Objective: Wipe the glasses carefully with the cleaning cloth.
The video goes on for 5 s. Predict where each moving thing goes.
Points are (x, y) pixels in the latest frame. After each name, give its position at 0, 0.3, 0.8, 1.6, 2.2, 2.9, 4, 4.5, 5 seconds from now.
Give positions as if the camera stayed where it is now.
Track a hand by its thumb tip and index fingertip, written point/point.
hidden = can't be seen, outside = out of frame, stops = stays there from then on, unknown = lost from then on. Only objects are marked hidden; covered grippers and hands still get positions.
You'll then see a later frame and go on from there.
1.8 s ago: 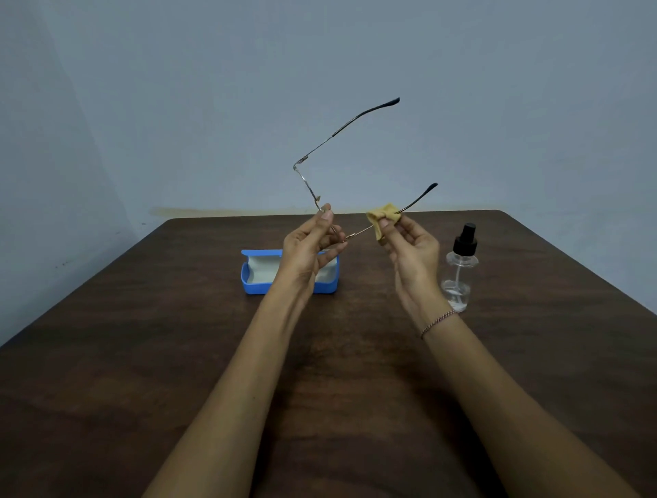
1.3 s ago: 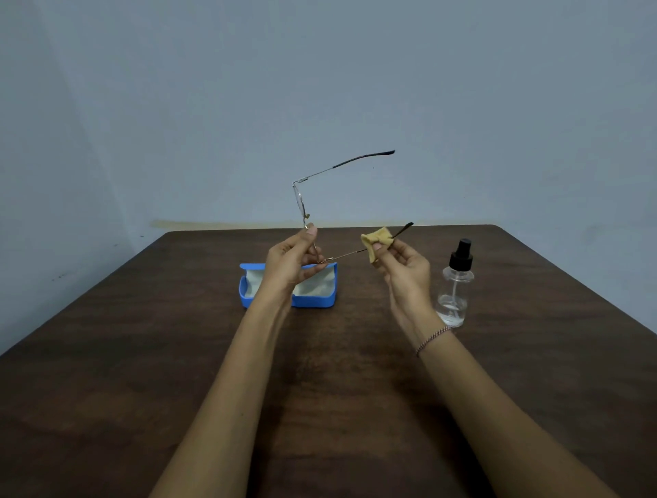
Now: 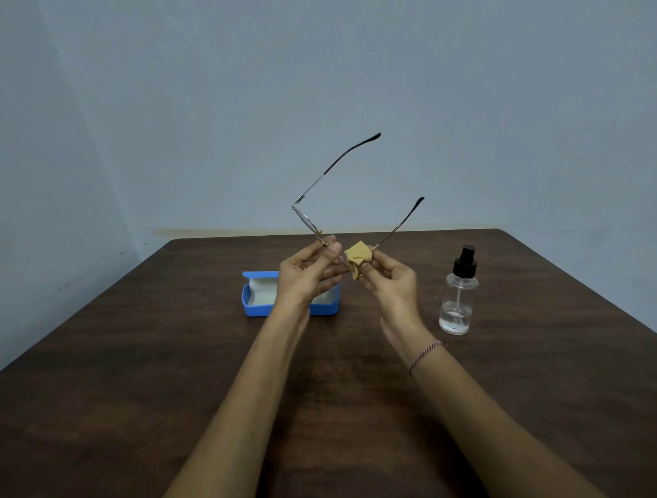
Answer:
wire-frame glasses: (321, 237) (323, 240) (333, 244) (331, 251) (305, 253) (336, 246) (348, 242) stops
yellow cleaning cloth: (358, 256) (358, 257) (370, 248) (381, 247) (413, 215) (381, 216) (376, 223) (386, 220) (398, 211)
left hand: (340, 247)/(338, 240) (345, 250)/(340, 240) (353, 253)/(351, 239) (313, 236)/(309, 227) (289, 229)/(285, 219) (331, 242)/(313, 220) (354, 260)/(341, 217) (357, 261)/(344, 220) (357, 264)/(344, 227)
right hand: (361, 264)/(365, 249) (366, 261)/(359, 253) (368, 252)/(371, 244) (375, 247)/(385, 241) (407, 217)/(424, 199) (377, 222)/(393, 201) (377, 228)/(379, 218) (376, 225)/(381, 214) (394, 218)/(394, 206)

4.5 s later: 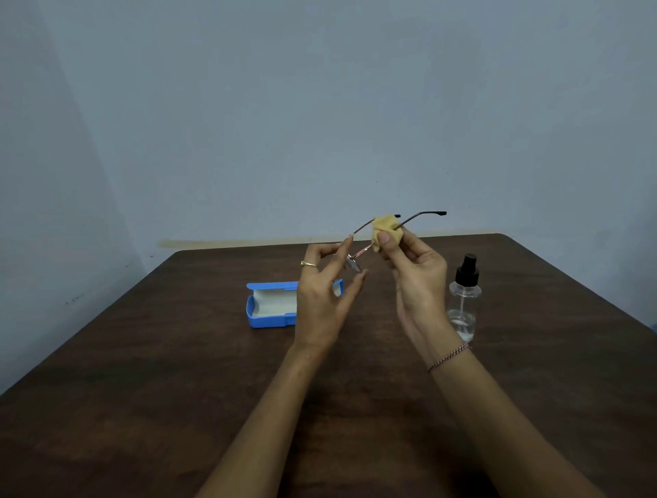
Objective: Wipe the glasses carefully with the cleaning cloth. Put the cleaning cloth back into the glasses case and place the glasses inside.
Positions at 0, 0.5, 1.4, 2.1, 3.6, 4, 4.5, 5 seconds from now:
wire-frame glasses: (355, 254) (347, 256) (335, 250) (332, 243) (314, 242) (337, 242) (393, 293) (451, 361)
yellow cleaning cloth: (387, 231) (399, 222) (411, 210) (421, 207) (341, 311) (371, 382) stops
left hand: (360, 271)/(346, 232) (360, 275)/(346, 238) (347, 277)/(333, 245) (342, 275)/(327, 242) (325, 260)/(300, 240) (335, 267)/(313, 249) (347, 287)/(337, 284) (361, 312)/(361, 323)
right hand: (377, 235)/(382, 224) (395, 229)/(395, 216) (415, 221)/(409, 209) (427, 216)/(421, 205) (343, 325)/(339, 291) (371, 386)/(361, 369) (426, 311)/(421, 301) (434, 320)/(436, 314)

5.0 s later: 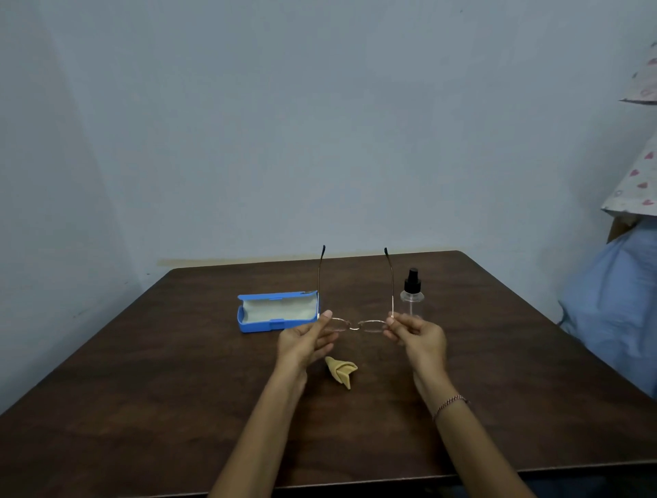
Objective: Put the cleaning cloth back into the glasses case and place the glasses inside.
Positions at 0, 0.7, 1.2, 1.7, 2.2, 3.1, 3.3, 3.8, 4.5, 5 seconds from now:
wire-frame glasses: (354, 324) (355, 333) (351, 325) (335, 333) stops
yellow cleaning cloth: (341, 371) (341, 371) (341, 371) (341, 371) (341, 371) (340, 374) (331, 360) (305, 331) (303, 334) (299, 326)
left hand: (330, 315)/(331, 324) (324, 337)/(324, 333) (322, 336)/(323, 334) (314, 330)/(316, 329) (296, 333)/(299, 332) (339, 360)/(326, 346) (323, 352)/(320, 336) (302, 323)/(306, 330) (284, 329)/(290, 328) (304, 312)/(305, 315)
right hand: (388, 321)/(390, 316) (395, 334)/(393, 328) (397, 337)/(392, 330) (399, 330)/(391, 325) (367, 326)/(359, 318) (339, 359)/(349, 365) (339, 338)/(338, 345) (301, 328)/(304, 317) (316, 324)/(311, 316) (307, 310)/(301, 307)

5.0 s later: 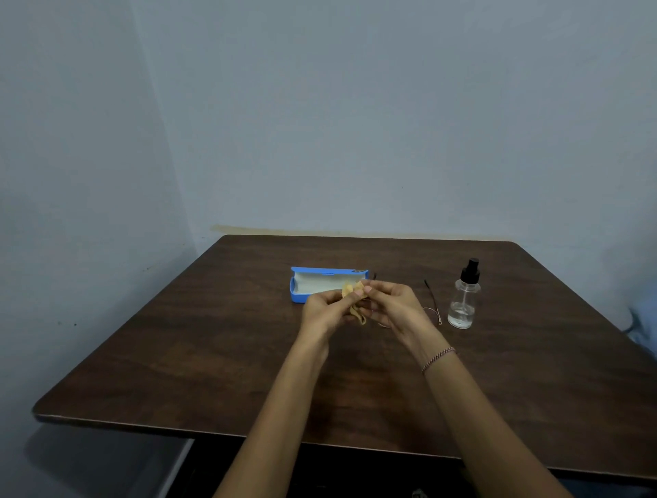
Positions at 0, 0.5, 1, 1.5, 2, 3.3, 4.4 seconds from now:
wire-frame glasses: (430, 311) (430, 311) (430, 311) (430, 311) (430, 311) (435, 303) (404, 299)
yellow cleaning cloth: (354, 303) (334, 286) (329, 286) stops
left hand: (361, 291)/(360, 293) (319, 283)/(312, 282) (308, 280)/(302, 281) (306, 278)/(301, 279) (301, 286)/(302, 282) (371, 310)/(366, 307) (351, 307)/(347, 294)
right hand: (362, 289)/(356, 286) (373, 274)/(359, 270) (359, 284)/(358, 281) (359, 284)/(355, 278) (363, 291)/(355, 288) (444, 310)/(446, 323) (421, 310)/(424, 298)

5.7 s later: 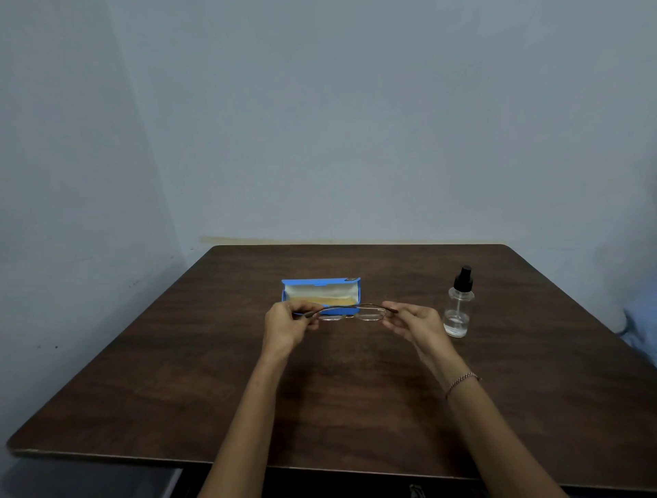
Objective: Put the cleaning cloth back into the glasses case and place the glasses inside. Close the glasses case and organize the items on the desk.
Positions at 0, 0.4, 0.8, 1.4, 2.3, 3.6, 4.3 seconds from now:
wire-frame glasses: (349, 313) (339, 313) (325, 301) (322, 296) (323, 298) (329, 290) hidden
left hand: (311, 316)/(318, 308) (301, 305)/(309, 310) (298, 302)/(292, 296) (297, 291)/(296, 288) (296, 296)/(295, 287) (324, 286)/(307, 266) (315, 303)/(311, 285)
right hand: (392, 308)/(383, 306) (374, 305)/(371, 306) (353, 300)/(353, 293) (352, 296)/(348, 292) (349, 292)/(348, 281) (329, 290)/(339, 264) (341, 298)/(343, 281)

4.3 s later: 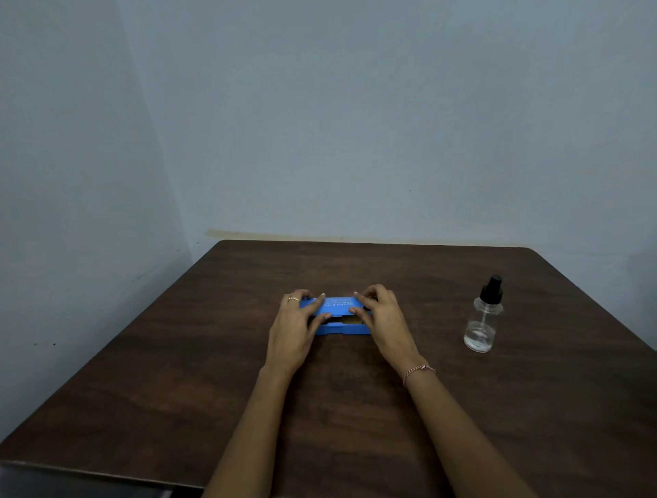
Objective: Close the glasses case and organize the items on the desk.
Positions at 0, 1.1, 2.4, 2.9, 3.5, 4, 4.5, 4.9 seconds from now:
blue glasses case: (338, 314) (335, 319) (335, 318) (335, 319) (362, 317) (369, 327) stops
left hand: (326, 310)/(321, 290) (321, 328)/(320, 305) (321, 330)/(318, 304) (287, 300)/(277, 300) (318, 305)/(310, 305) (327, 313)/(316, 312) (437, 273)/(424, 265) (499, 313)/(476, 294)
right hand: (354, 305)/(356, 286) (353, 329)/(358, 299) (353, 332)/(357, 301) (373, 305)/(389, 290) (400, 310)/(409, 305) (410, 320)/(419, 313) (491, 269)/(489, 263) (498, 320)/(514, 300)

